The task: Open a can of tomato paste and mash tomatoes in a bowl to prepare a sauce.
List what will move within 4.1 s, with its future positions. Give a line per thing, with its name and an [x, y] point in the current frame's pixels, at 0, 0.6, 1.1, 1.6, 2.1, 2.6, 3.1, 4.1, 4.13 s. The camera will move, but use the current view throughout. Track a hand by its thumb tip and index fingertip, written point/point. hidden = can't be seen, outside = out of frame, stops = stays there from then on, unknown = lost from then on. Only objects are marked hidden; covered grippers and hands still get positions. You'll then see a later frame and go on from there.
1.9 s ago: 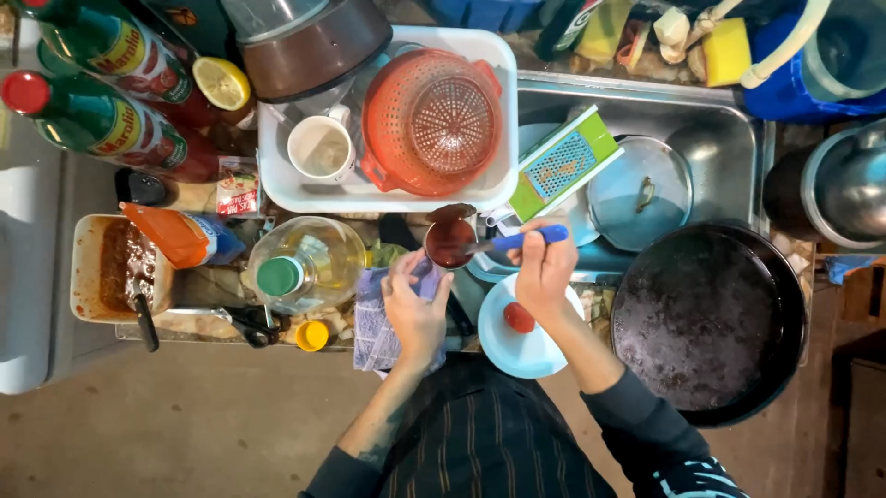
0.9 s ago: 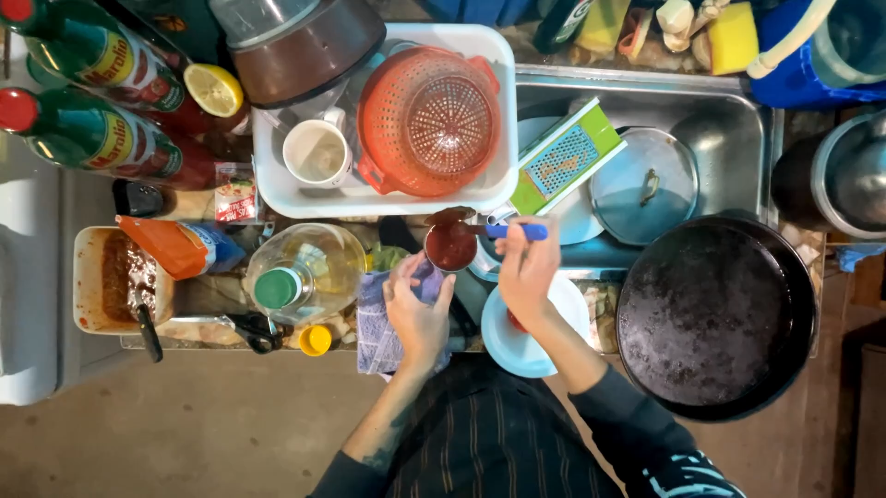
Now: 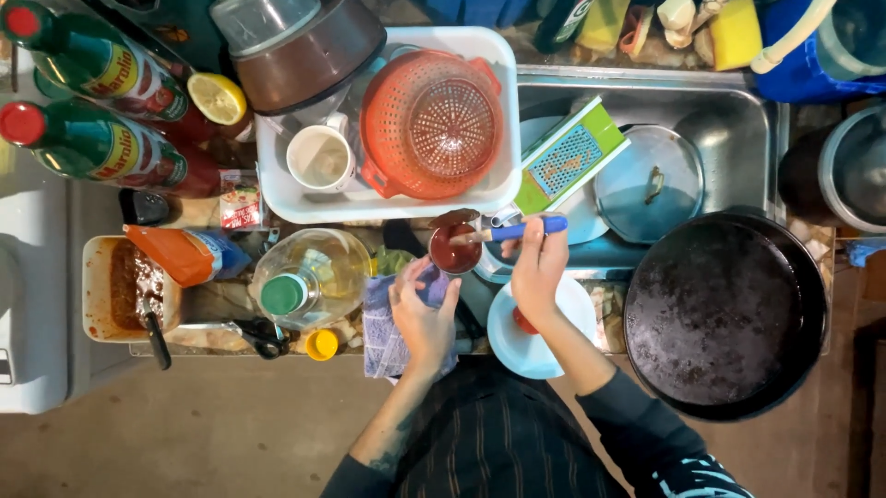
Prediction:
blue-handled knife: [504, 232] [506, 235] [519, 234] [531, 237] [530, 239] [514, 242] [524, 238] [560, 253] [569, 255]
larger peeled tomato: hidden [454, 253] [453, 250] [454, 252] [455, 250] [456, 250] [456, 256] [494, 263] [502, 266]
left hand: [458, 284]/[424, 260] [459, 284]/[424, 260] [460, 284]/[426, 261] [461, 281]/[426, 260] [466, 282]/[436, 259] [461, 282]/[432, 259] [463, 283]/[435, 261] [480, 300]/[449, 275] [482, 302]/[453, 278]
right hand: [535, 221]/[526, 223] [524, 225]/[518, 225] [557, 224]/[544, 225] [578, 220]/[556, 226] [584, 222]/[563, 231] [538, 232]/[528, 233] [571, 223]/[554, 224] [619, 238]/[598, 243] [626, 244]/[605, 248]

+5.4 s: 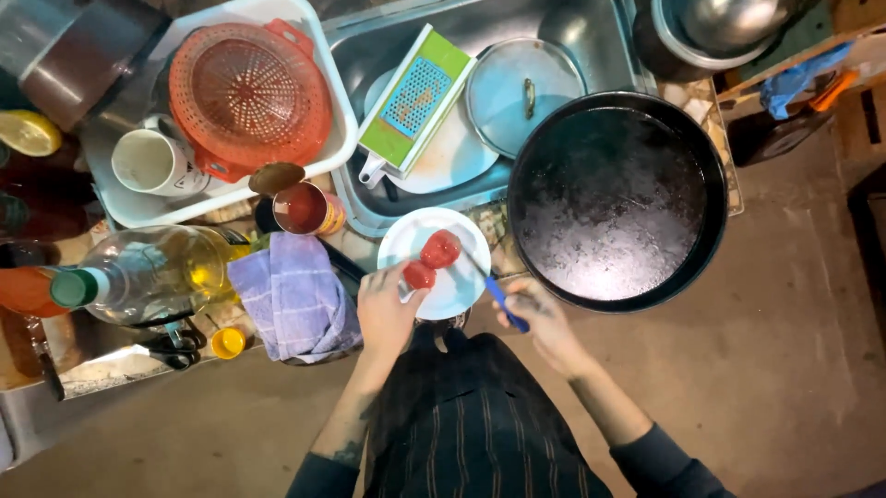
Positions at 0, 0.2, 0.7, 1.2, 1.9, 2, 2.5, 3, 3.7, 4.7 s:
blue-handled knife: [490, 284] [458, 292] [446, 292] [446, 289] [443, 289] [442, 287] [444, 289] [443, 290] [456, 287] [447, 292]
right hand: [510, 301]/[507, 293] [477, 312]/[475, 287] [473, 316]/[449, 289] [476, 314]/[446, 286] [475, 316]/[449, 287] [477, 314]/[449, 286] [478, 320]/[452, 289] [478, 315]/[447, 289] [479, 316]/[462, 289] [465, 334]/[452, 297]

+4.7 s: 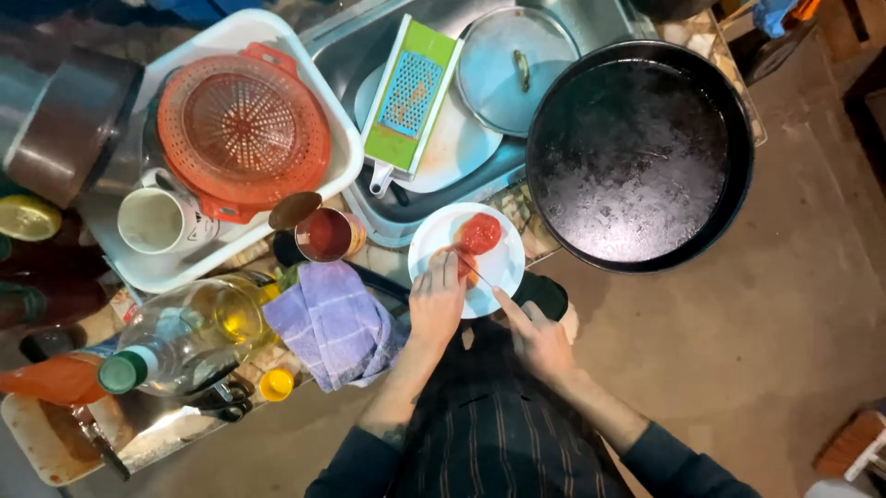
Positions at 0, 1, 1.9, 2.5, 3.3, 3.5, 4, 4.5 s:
blue-handled knife: [489, 285] [488, 280] [484, 284] [485, 284] [486, 285] [492, 279] [498, 274] [510, 278]
left hand: [463, 279]/[452, 253] [463, 284]/[450, 257] [465, 284]/[450, 267] [463, 286]/[447, 271] [464, 283]/[441, 246] [468, 286]/[447, 231] [470, 286]/[456, 250] [471, 282]/[456, 249]
right hand: [514, 323]/[496, 289] [514, 311]/[498, 286] [510, 308]/[491, 287] [513, 311]/[492, 284] [519, 319]/[498, 289] [523, 312]/[504, 283] [527, 309]/[508, 278] [536, 308]/[518, 280]

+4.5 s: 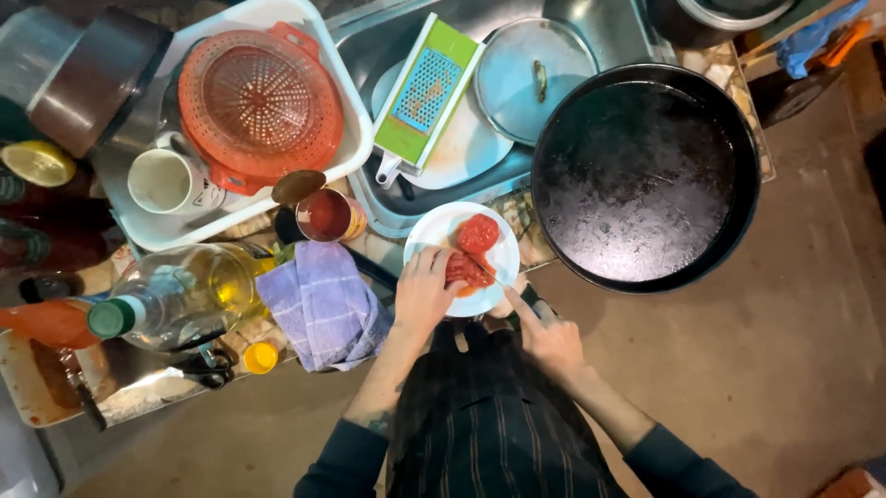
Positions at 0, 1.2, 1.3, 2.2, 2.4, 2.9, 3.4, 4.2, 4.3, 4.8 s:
blue-handled knife: [501, 285] [481, 284] [482, 279] [483, 289] [493, 279] [491, 286] [506, 287] [500, 285] stops
left hand: [463, 285]/[450, 251] [459, 276]/[441, 252] [458, 273]/[442, 251] [453, 284]/[437, 252] [458, 285]/[445, 255] [475, 299]/[455, 249] [471, 285]/[452, 256] [466, 280]/[456, 258] stops
right hand: [524, 317]/[508, 287] [504, 318]/[488, 288] [505, 313]/[490, 282] [509, 326]/[491, 293] [518, 320]/[503, 286] [516, 323]/[501, 290] [527, 325]/[517, 294] [523, 320]/[510, 288] [518, 319]/[503, 286] [518, 317]/[502, 287]

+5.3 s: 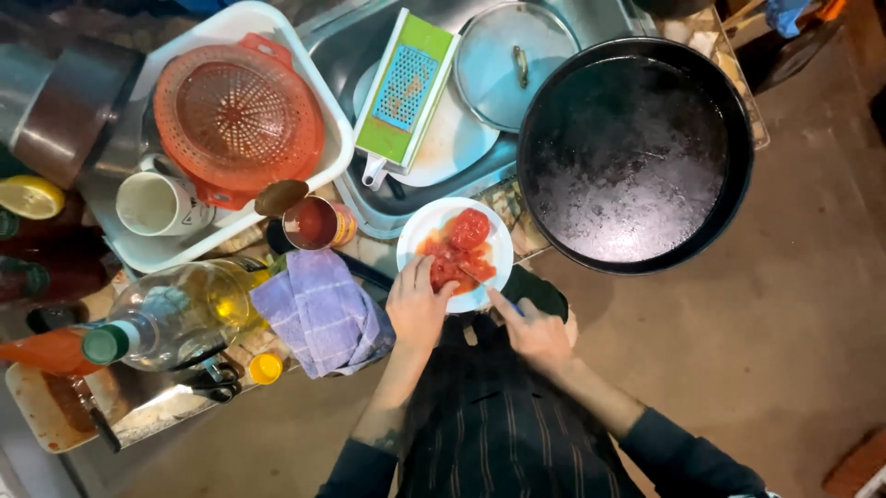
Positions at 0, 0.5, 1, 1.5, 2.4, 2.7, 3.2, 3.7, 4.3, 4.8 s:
blue-handled knife: [482, 284] [475, 285] [470, 290] [464, 292] [492, 290] [502, 293] [518, 281] [483, 257] [476, 260] [476, 260]
larger peeled tomato: [469, 228] [469, 228] [469, 228] [469, 228] [469, 228] [469, 228] [463, 237] [453, 241] [455, 235] [451, 231]
smaller peeled tomato: [455, 267] [455, 273] [455, 271] [457, 266] [467, 276] stops
left hand: [456, 285]/[429, 257] [448, 291]/[424, 258] [448, 288]/[422, 264] [444, 288]/[414, 256] [436, 280]/[449, 251] [439, 280]/[451, 255] [476, 251]/[459, 224] [460, 253]/[442, 225] [459, 251]/[435, 227] [453, 259]/[430, 231]
right hand: [512, 318]/[489, 289] [499, 316]/[481, 288] [494, 321]/[477, 293] [498, 323]/[474, 296] [525, 321]/[504, 297] [532, 326]/[513, 300] [542, 313]/[530, 287] [504, 297]/[491, 259] [505, 300]/[486, 269] [500, 295]/[485, 264]

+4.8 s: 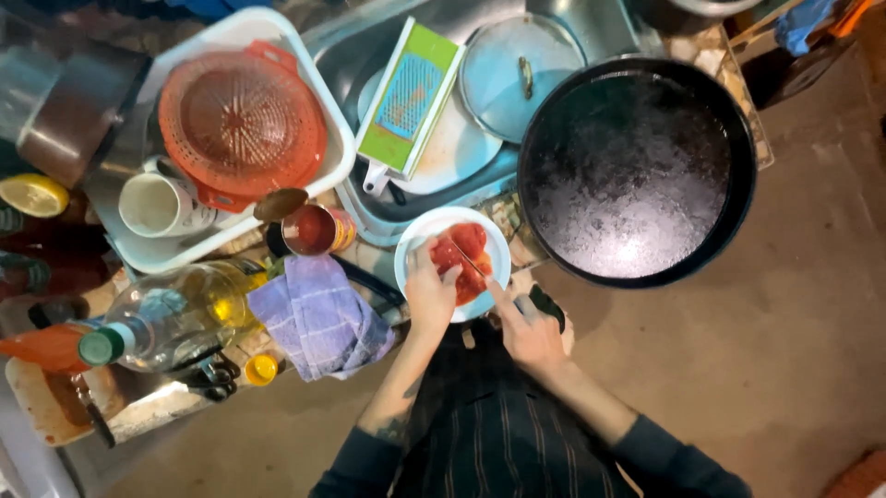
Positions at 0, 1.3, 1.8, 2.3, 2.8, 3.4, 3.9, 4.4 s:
blue-handled knife: [482, 275] [482, 283] [529, 287] [504, 287] [499, 280] [494, 281] stops
larger peeled tomato: [458, 246] [464, 249] [475, 258] [480, 264] [482, 259] [483, 252] [477, 253] [473, 253]
left hand: [459, 273]/[437, 243] [453, 276]/[437, 245] [466, 262]/[484, 249] [482, 284]/[466, 240] [467, 268]/[460, 238] [463, 264]/[455, 239] [467, 273]/[444, 246] [462, 277]/[441, 255]
right hand: [505, 311]/[491, 279] [505, 315]/[492, 288] [552, 331]/[545, 301] [524, 334]/[517, 295] [515, 323]/[504, 283] [515, 325]/[500, 286] stops

